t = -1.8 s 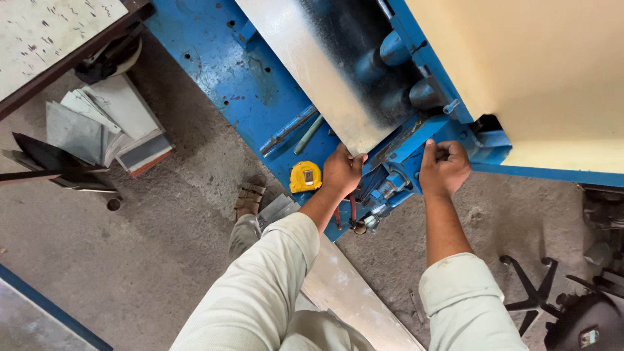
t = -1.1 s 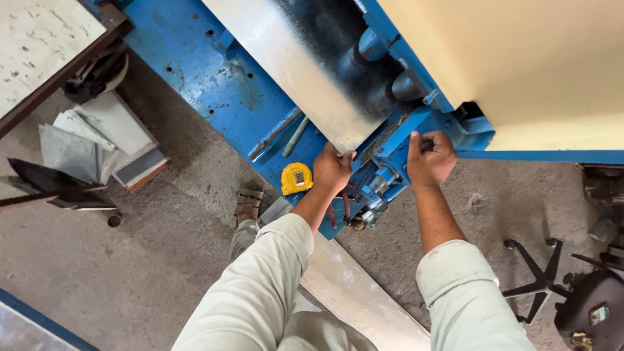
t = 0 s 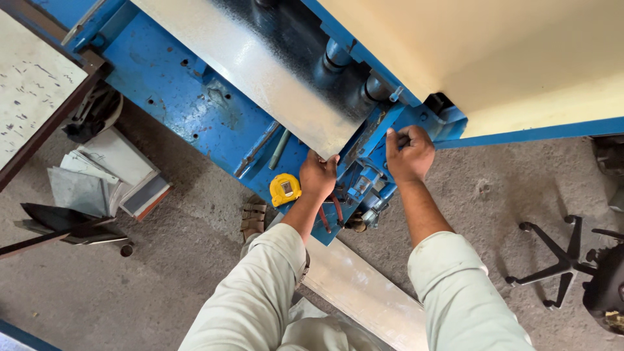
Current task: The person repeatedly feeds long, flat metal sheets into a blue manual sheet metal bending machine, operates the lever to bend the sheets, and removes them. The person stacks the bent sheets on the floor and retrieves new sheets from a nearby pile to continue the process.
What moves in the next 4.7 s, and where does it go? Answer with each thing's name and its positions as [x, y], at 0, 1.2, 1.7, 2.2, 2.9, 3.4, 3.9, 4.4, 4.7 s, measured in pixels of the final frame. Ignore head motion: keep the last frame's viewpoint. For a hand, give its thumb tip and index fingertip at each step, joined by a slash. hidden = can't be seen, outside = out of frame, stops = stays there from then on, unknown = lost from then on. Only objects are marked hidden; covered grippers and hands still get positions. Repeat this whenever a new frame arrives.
long galvanized metal sheet: [249, 49] [234, 38] [225, 32] [169, 41] [100, 143] [122, 293] outside outside outside
left hand: [337, 156]/[325, 154] [336, 158]/[325, 152] [322, 138]/[322, 137] [299, 174]/[299, 182] [313, 286]/[313, 268] outside outside outside outside
right hand: [390, 131]/[398, 140] [387, 134]/[396, 145] [388, 138]/[397, 145] [390, 144]/[396, 150] [334, 267]/[324, 251] [365, 339]/[352, 321] outside outside outside

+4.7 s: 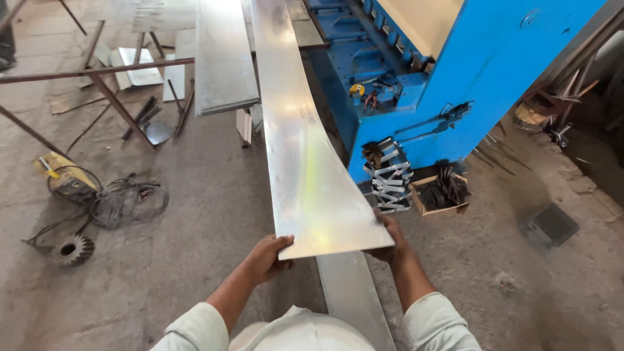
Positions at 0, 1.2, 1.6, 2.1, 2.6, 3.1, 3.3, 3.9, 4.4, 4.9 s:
long galvanized metal sheet: [293, 122] outside outside outside [356, 286] stops
left hand: [292, 235]/[296, 242] outside outside outside outside outside outside outside [241, 275]/[239, 276] [220, 169]/[220, 172]
right hand: [373, 212]/[357, 222] outside outside outside outside outside outside outside [369, 220]/[370, 217] [324, 189]/[327, 189]

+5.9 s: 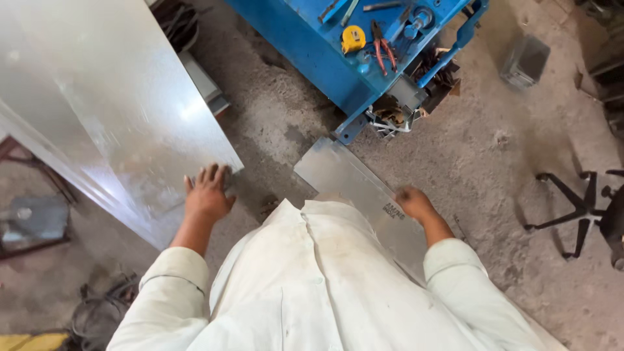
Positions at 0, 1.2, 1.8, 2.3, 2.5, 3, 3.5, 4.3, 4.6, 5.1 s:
long galvanized metal sheet: [122, 83] [122, 83] [122, 83] [122, 83] [122, 83] [122, 83] [122, 83] [122, 83] [122, 83] [161, 81]
left hand: [234, 196]/[224, 163] [219, 179]/[217, 152] [224, 181]/[224, 160] [219, 177]/[224, 160] [224, 177]/[222, 151] [225, 178]/[222, 150] [226, 177]/[224, 151] [234, 181]/[232, 156] [242, 180]/[241, 155] [189, 162]/[155, 161]
right hand: [396, 195]/[396, 193] [385, 238]/[390, 234] [373, 138]/[377, 132] [380, 195]/[387, 189] [389, 235]/[395, 234] [379, 250]/[385, 243] [377, 250]/[383, 242] [339, 186]/[340, 182] [262, 137]/[265, 133] [249, 136]/[252, 138]

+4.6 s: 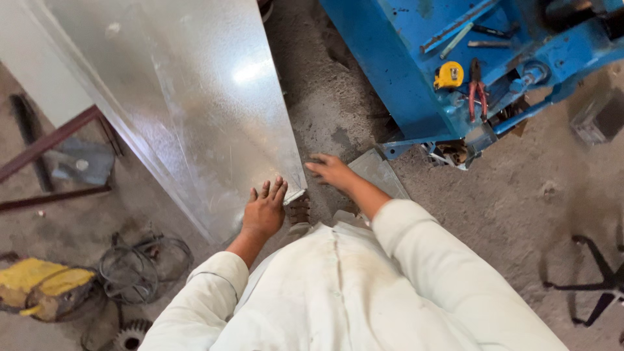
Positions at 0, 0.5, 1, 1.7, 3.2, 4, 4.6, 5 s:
long galvanized metal sheet: [210, 83] [222, 79] [278, 54] outside outside outside outside outside
left hand: [279, 206]/[283, 181] [233, 184]/[200, 177] [253, 159]/[256, 160] [382, 76]/[381, 84] [421, 60]/[417, 65] [423, 57]/[415, 67] [411, 66]/[403, 76] [415, 64]/[408, 73]
right hand: [309, 166]/[311, 158] [296, 164]/[298, 163] [351, 132]/[355, 130] [496, 76]/[492, 82] [503, 60]/[507, 70] [502, 60]/[505, 70] [502, 59]/[505, 68] [491, 65]/[501, 69]

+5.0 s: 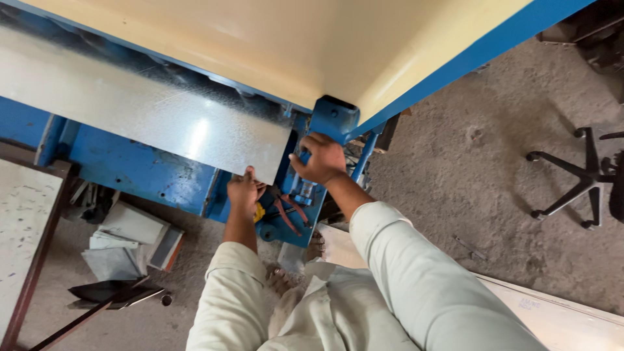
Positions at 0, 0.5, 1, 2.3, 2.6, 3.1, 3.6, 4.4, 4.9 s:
long galvanized metal sheet: [137, 102] [129, 97] [155, 113] [151, 116] [150, 115] [155, 110] [157, 108] [151, 109] [183, 114]
left hand: [249, 167]/[253, 173] [256, 165]/[257, 173] [255, 163]/[258, 173] [255, 165]/[257, 170] [255, 165]/[258, 168] [255, 165]/[258, 173] [267, 169]/[267, 176] [272, 171]/[273, 168] [274, 162]/[279, 165]
right hand: [293, 155]/[305, 151] [300, 144]/[311, 151] [303, 136]/[313, 144] stops

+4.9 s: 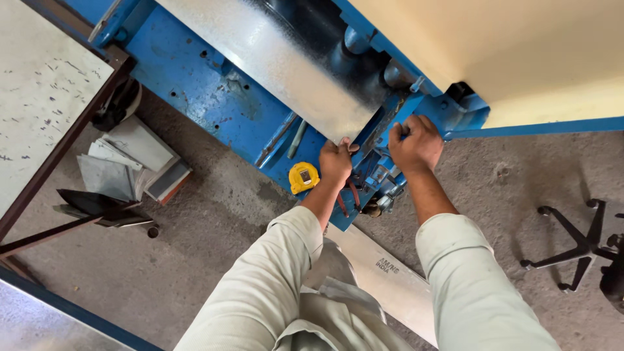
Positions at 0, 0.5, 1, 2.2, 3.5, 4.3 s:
long galvanized metal sheet: [273, 49] [283, 57] [281, 58] [264, 44] stops

